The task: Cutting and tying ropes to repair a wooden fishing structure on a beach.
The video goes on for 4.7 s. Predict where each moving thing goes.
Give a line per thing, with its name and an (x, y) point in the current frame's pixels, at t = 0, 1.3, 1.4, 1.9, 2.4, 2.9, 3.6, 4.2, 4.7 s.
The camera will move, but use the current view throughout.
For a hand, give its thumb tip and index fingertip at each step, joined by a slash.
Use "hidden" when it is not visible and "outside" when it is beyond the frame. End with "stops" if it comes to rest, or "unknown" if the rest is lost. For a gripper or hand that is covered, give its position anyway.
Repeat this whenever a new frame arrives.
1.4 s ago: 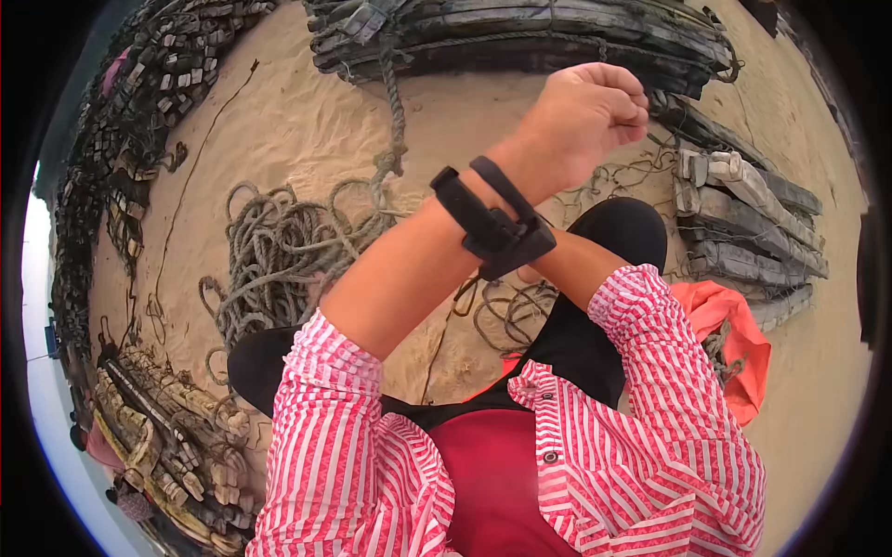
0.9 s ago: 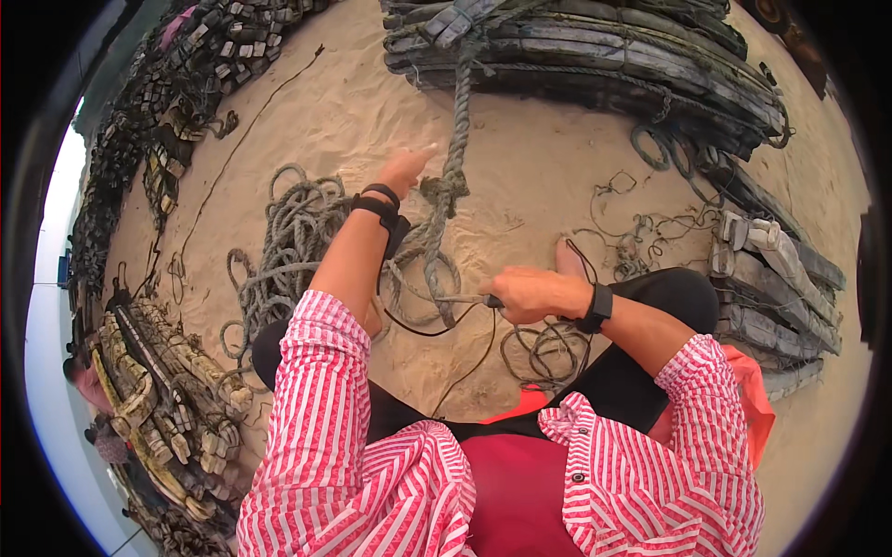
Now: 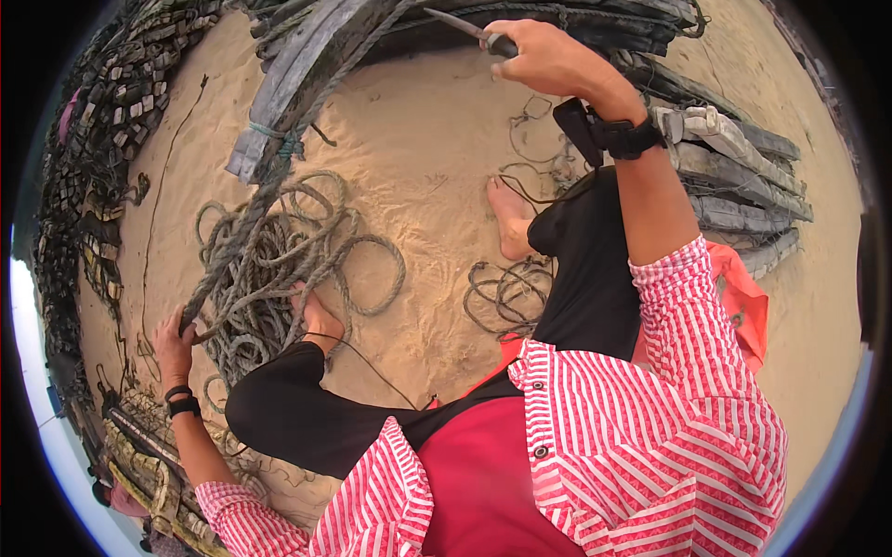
green-handled needle-nose pliers: (478, 33) (585, 207) (586, 208) (693, 293) (655, 98) (601, 64) (433, 8) (496, 17) (449, 28)
curved gray wooden slat bundle: (328, 42) (385, 41) (382, 41) (362, 58) (341, 103) (377, 52) (422, 1) (387, 11) (382, 20)
thick gray twisted rope: (223, 258) (304, 264) (304, 263) (299, 261) (293, 264) (311, 268) (327, 235) (368, 258) (397, 322)
green binding twine: (286, 143) (343, 175) (341, 175) (337, 161) (337, 164) hidden hidden (353, 196) (366, 302)
left hand: (192, 329)/(181, 307) (260, 329)/(257, 305) (257, 330)/(255, 307) (253, 305)/(252, 280) (265, 309)/(260, 279) (273, 299)/(270, 273) (382, 175)/(335, 149) (326, 210)/(308, 174) (353, 327)/(328, 272)
right hand: (505, 63)/(493, 41) (591, 213)/(591, 212) (589, 215)/(588, 213) (713, 286)/(703, 276) (658, 80)/(648, 62) unknown

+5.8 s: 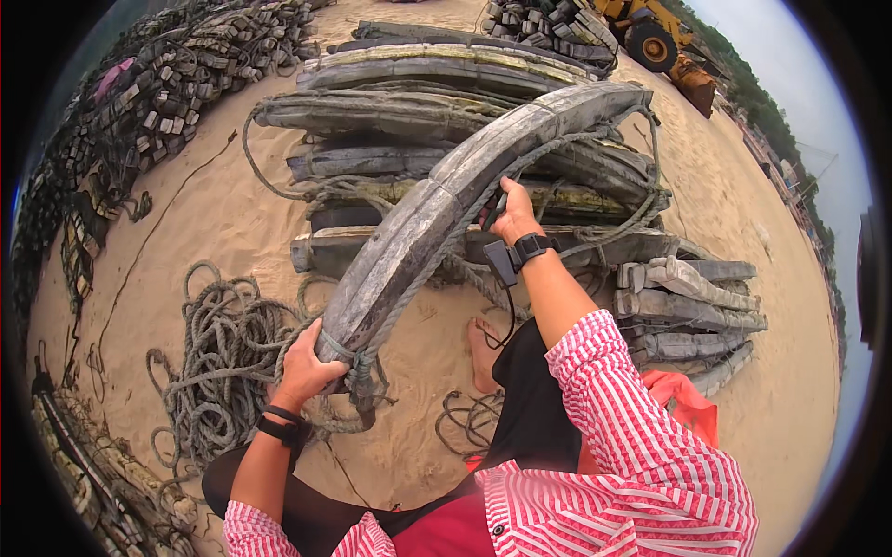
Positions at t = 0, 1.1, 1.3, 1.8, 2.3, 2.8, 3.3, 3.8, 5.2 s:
green-handled needle-nose pliers: (496, 206) (536, 222) (637, 237) (643, 262) (614, 245) (637, 259) (570, 278) (446, 311) (387, 276)
curved gray wooden slat bundle: (449, 188) (472, 210) (474, 217) (474, 217) (467, 218) (461, 229) (427, 243) (432, 240) (384, 220)
thick gray twisted rope: (362, 401) (400, 414) (400, 414) (400, 414) (400, 414) (401, 412) (383, 414) (393, 399) (357, 386)
green binding twine: (357, 362) (396, 368) (408, 368) (408, 368) (410, 370) (397, 372) (380, 376) (385, 357) (338, 334)
left hand: (344, 367)/(321, 320) (343, 340)/(347, 327) (352, 328)/(353, 320) (379, 356)/(381, 353) (385, 364)/(378, 342) (404, 372)/(370, 336) (352, 326)/(362, 331) (356, 318)/(363, 320) (341, 393)/(327, 394)
right hand: (504, 175)/(494, 180) (531, 222)/(530, 225) (620, 240)/(622, 241) (636, 253)/(639, 254) (604, 251)/(612, 250) (632, 249)/(633, 247) (514, 101)/(512, 89) (430, 306)/(425, 300) (366, 260)/(367, 260)

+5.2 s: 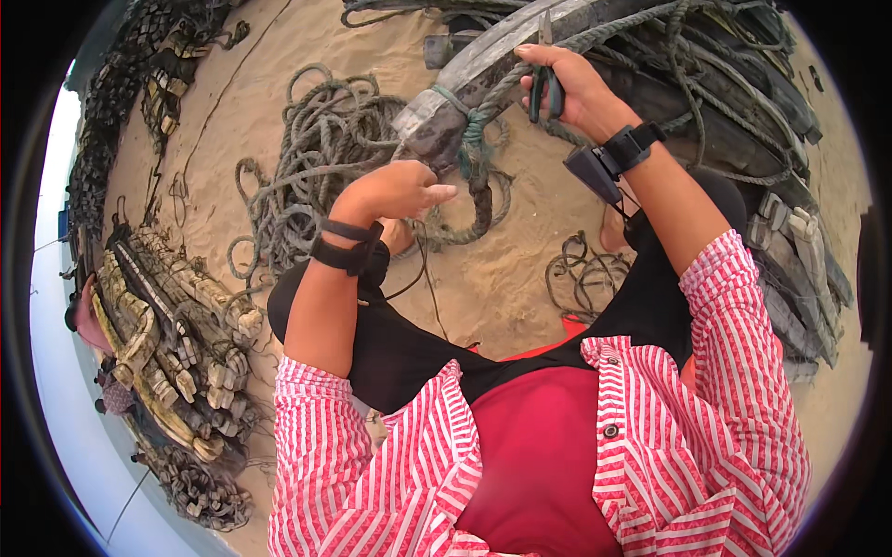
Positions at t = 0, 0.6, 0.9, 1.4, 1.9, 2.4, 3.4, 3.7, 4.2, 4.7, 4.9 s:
green-handled needle-nose pliers: (545, 77) (559, 90) (560, 128) (551, 148) (541, 149) (552, 154) (527, 179) (515, 157) (536, 149) (507, 180) (510, 184)
curved gray wooden slat bundle: (537, 31) (538, 35) (538, 36) (557, 31) (557, 32) (558, 33) (556, 41) (559, 41) (531, 51) (519, 56) (519, 55)
thick gray twisted rope: (481, 195) (457, 186) (484, 183) (485, 200) (484, 197) (467, 178) (486, 177) (487, 170) (448, 201) stops
green binding twine: (474, 125) (456, 107) (469, 97) (482, 121) (481, 116) (465, 106) (488, 138) (483, 129) (470, 123) stops
left hand: (460, 199)/(440, 200) (432, 116)/(465, 124) (454, 127)/(487, 120) (497, 166)/(488, 137) (500, 139)/(486, 135) (454, 124)/(475, 116) (495, 180)/(481, 156) (499, 178)/(468, 131) (455, 123)/(451, 132) (442, 121)/(457, 132) (444, 122)/(460, 136)
right hand: (523, 51)/(522, 55) (537, 75)/(529, 79) (539, 137)/(532, 135) (570, 176)/(537, 123) (551, 181)/(540, 164) (559, 179)/(545, 147) (548, 189)/(542, 165) (528, 186)/(527, 183) (540, 170)/(535, 137) (517, 201)/(517, 189) (524, 213)/(525, 200)

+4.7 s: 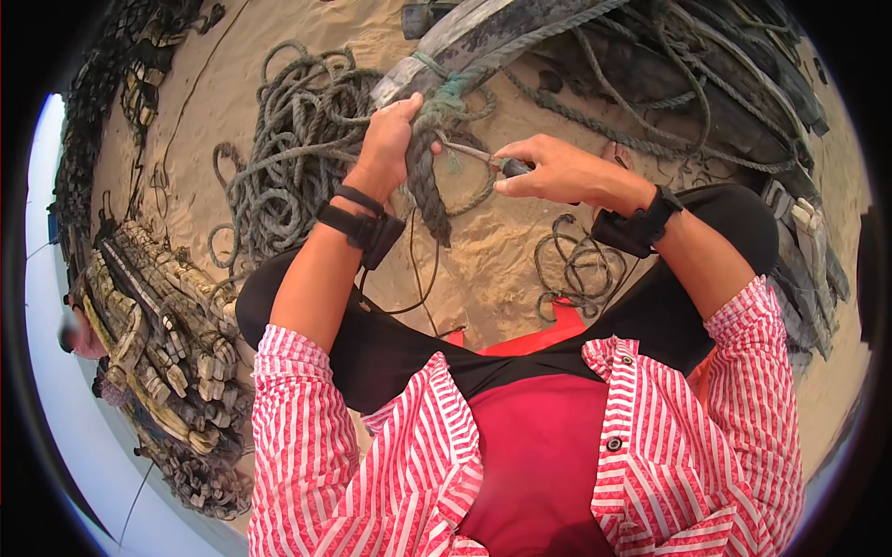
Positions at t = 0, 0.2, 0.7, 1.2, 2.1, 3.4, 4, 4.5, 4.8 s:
green-handled needle-nose pliers: (492, 159) (496, 164) (504, 149) (503, 158) (505, 157) (488, 139) (507, 165) (505, 156) (509, 135)
thick gray twisted rope: (422, 175) (423, 176) (427, 179) (439, 182) (441, 176) (446, 170) (426, 175) (418, 192) (405, 171)
left hand: (418, 94)/(436, 105) (421, 94)/(439, 109) (427, 97)/(445, 111) (429, 93)/(448, 110) (423, 94)/(429, 122) (431, 93)/(440, 119) (415, 90)/(429, 102) (457, 110)/(407, 100) (411, 75)/(414, 90)
right hand: (504, 184)/(505, 168) (511, 198)/(513, 182) (514, 176)/(514, 162) (489, 169)/(496, 177) (499, 180)/(498, 181) (492, 170)/(489, 151) (530, 193)/(527, 177) (542, 173)/(535, 161) (553, 159)/(547, 149)

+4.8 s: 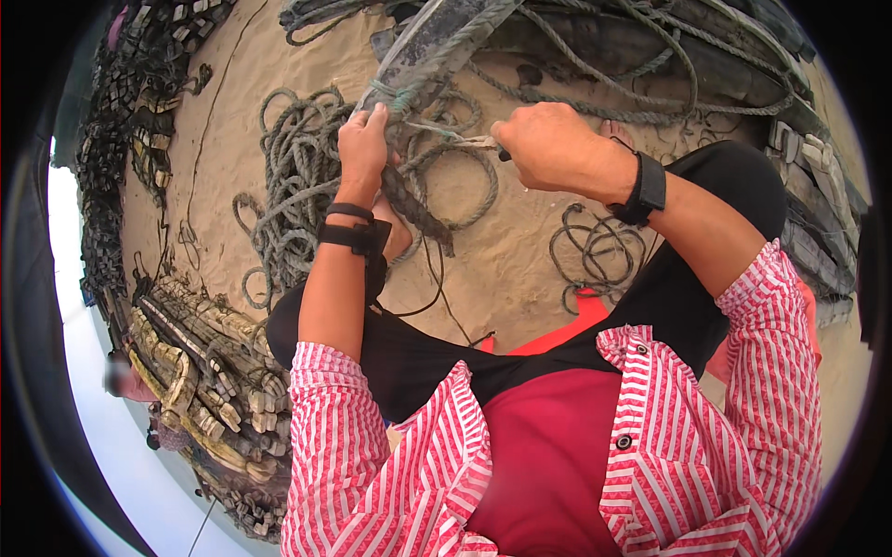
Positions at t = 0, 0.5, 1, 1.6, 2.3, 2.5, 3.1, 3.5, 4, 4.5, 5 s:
green-handled needle-nose pliers: (485, 142) (502, 115) (474, 130) (477, 136) (478, 133) (478, 142) (472, 77) (474, 92) (481, 148) (483, 157) (483, 155)
curved gray wooden slat bundle: (446, 31) (455, 35) (461, 46) (477, 43) (475, 39) (478, 38) (482, 19) (459, 29) (495, 48) (487, 48) (487, 53)
thick gray twisted rope: (401, 195) (391, 203) (390, 209) (397, 214) (402, 212) (402, 211) (429, 242) (414, 226) (384, 223) (392, 221) (397, 220)
green binding twine: (411, 111) (412, 102) (410, 125) (418, 129) (418, 122) (420, 122) (423, 105) (420, 137) (420, 137) (422, 138) (427, 138)
left hand: (385, 106)/(393, 118) (424, 114)/(398, 131) (392, 113)/(408, 127) (393, 118)/(412, 132) (400, 122)/(420, 134) (401, 123)/(419, 133) (454, 155)/(432, 134) (427, 155)/(416, 150) (390, 139)/(410, 152) (401, 135)/(418, 146) (404, 136)/(422, 146)
right hand: (532, 156)/(525, 147) (531, 137)/(523, 115) (496, 150)/(483, 116) (494, 159)/(485, 133) (496, 151)/(485, 118) (492, 163)/(483, 137) (464, 79)/(456, 97) (509, 119)/(489, 88) (509, 167)/(501, 142) (490, 186)/(483, 176) (498, 176)/(484, 148)

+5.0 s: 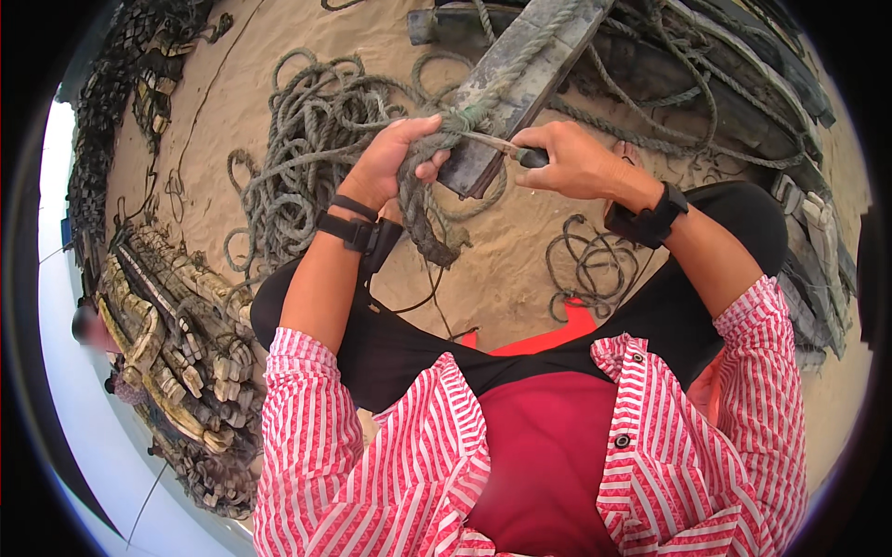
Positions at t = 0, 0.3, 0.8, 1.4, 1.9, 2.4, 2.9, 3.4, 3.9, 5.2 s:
green-handled needle-nose pliers: (513, 149) (517, 129) (518, 138) (542, 80) (506, 96) (508, 117) (532, 18) (519, 119) (510, 133) (516, 147)
curved gray wooden slat bundle: (537, 53) (537, 50) (540, 49) (552, 29) (531, 23) (534, 32) (511, 59) (529, 44) stops
thick gray twisted rope: (411, 198) (409, 197) (410, 193) (415, 231) (413, 206) (418, 194) (414, 234) (406, 205) (411, 202) (422, 204)
green binding twine: (460, 121) (461, 121) (466, 109) (470, 95) (446, 101) (439, 99) (458, 105) (442, 112) (443, 112) (450, 116)
left hand: (436, 114)/(451, 128) (438, 114)/(450, 128) (439, 113)/(450, 130) (451, 154)/(457, 103) (444, 128)/(436, 101) (452, 121)/(444, 116) (441, 145)/(437, 119) (433, 126)/(426, 136) (440, 124)/(433, 136) (452, 126)/(453, 132)
right hand: (525, 172)/(514, 142) (528, 158)/(517, 135) (533, 162)/(520, 128) (536, 74)/(524, 93) (515, 113)/(497, 111) (521, 150)/(517, 111) (521, 43)/(518, 8) (553, 135)/(538, 107) (529, 156)/(523, 127) (526, 170)/(521, 157)

